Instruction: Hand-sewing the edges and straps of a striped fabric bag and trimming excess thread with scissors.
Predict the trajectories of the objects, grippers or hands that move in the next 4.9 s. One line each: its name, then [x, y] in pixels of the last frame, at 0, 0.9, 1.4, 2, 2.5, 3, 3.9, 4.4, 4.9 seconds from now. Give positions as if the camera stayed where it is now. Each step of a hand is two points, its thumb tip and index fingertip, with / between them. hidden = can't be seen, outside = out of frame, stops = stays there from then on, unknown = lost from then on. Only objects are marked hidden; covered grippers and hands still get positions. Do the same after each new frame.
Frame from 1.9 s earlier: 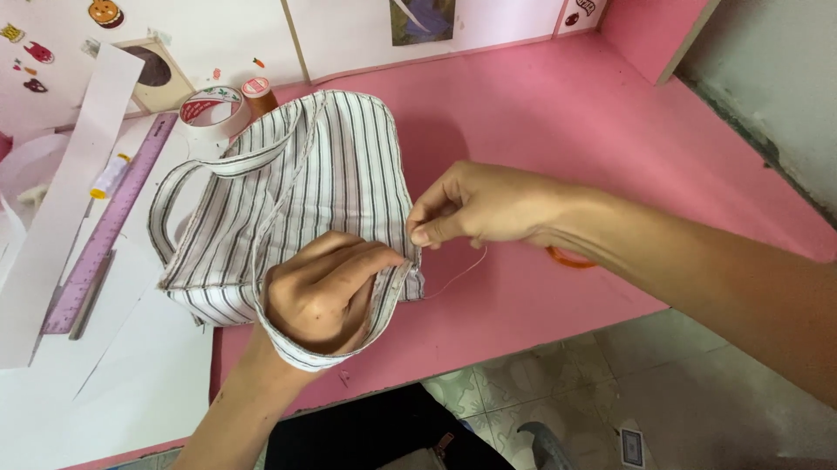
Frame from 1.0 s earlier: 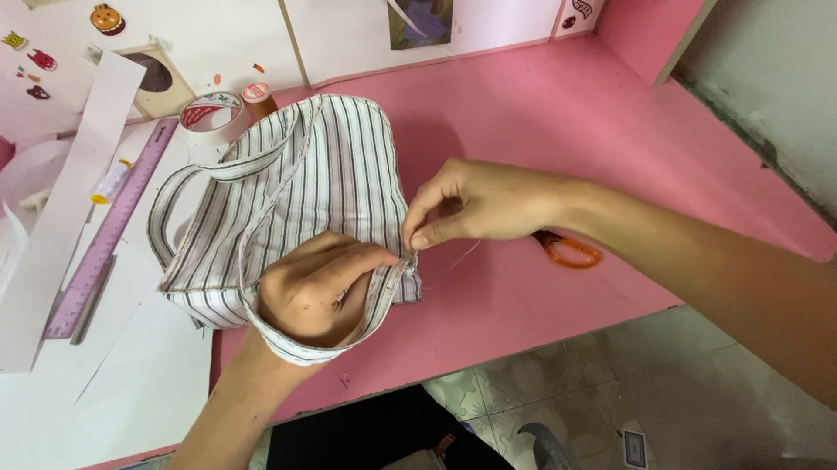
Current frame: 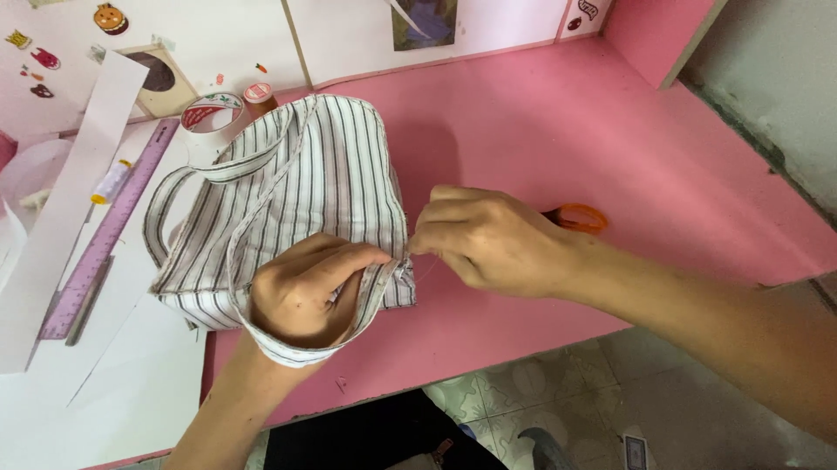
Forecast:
striped fabric bag: [293, 211] [285, 208] [282, 206] [278, 206] [277, 197] [271, 183] stops
sewing needle with white thread: [407, 256] [402, 257] [397, 257] [396, 254] [396, 227] [410, 238] [401, 250] stops
left hand: [353, 251]/[382, 253] [348, 275]/[391, 255] [338, 269]/[387, 260] [375, 262]/[371, 280] [368, 244]/[365, 274] [352, 241]/[376, 226] [361, 241]/[377, 236] stops
right hand: [428, 237]/[413, 252] [416, 253]/[397, 253] [429, 243]/[394, 255] [427, 239]/[393, 251] [412, 222]/[395, 225] [440, 229]/[416, 230] [453, 220]/[417, 238] [446, 220]/[413, 233] [456, 216]/[408, 242]

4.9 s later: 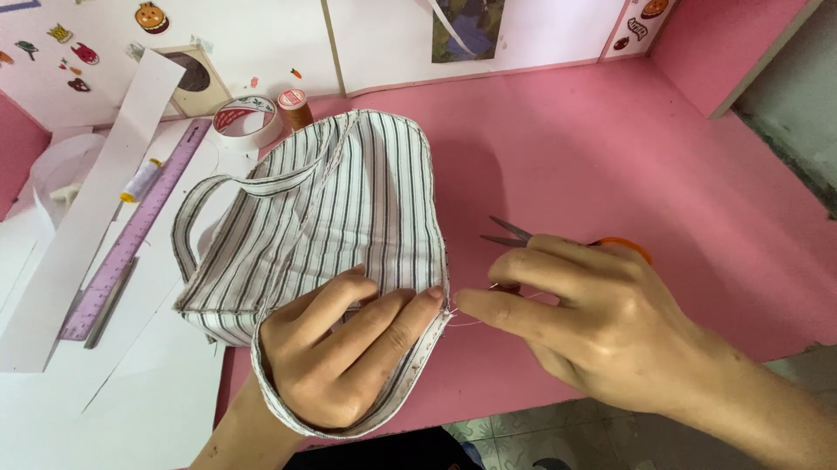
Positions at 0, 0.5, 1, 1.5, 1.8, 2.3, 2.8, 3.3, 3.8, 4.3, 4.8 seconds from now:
striped fabric bag: [327, 230] [326, 232] [330, 232] [332, 231] [333, 231] [334, 232] [336, 232] [335, 228] [346, 232] [346, 235] [352, 237]
sewing needle with white thread: [454, 308] [453, 311] [449, 306] [450, 306] [452, 311] [451, 310] [446, 313] [458, 279] [466, 271] [450, 272] [450, 310]
left hand: [416, 301]/[433, 292] [417, 308]/[434, 294] [421, 293]/[432, 294] [413, 326]/[420, 312] [410, 343]/[431, 323] [413, 334]/[430, 321] [422, 325]/[433, 312] [426, 303]/[432, 294] [434, 313]/[439, 314] [430, 326]/[427, 337] [429, 332]/[433, 331]
right hand: [525, 273]/[469, 298] [537, 271]/[467, 298] [498, 287]/[459, 291] [502, 279]/[468, 286] [513, 280]/[463, 293] [513, 283]/[463, 293] [476, 300]/[447, 310] [473, 276]/[454, 281] [472, 279]/[465, 278] [475, 268]/[458, 258] [461, 299]/[451, 292]

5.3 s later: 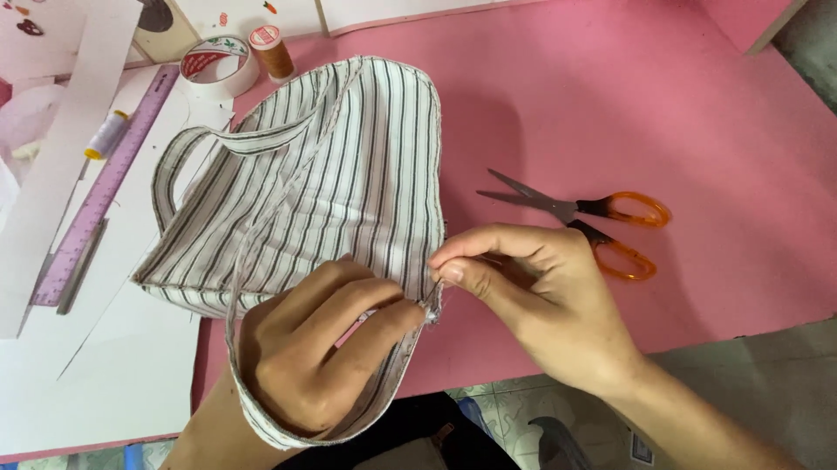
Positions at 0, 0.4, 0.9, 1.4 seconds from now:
right hand: [443, 270]/[430, 263] [445, 267]/[433, 262] [445, 272]/[434, 266] [426, 277]/[421, 277]

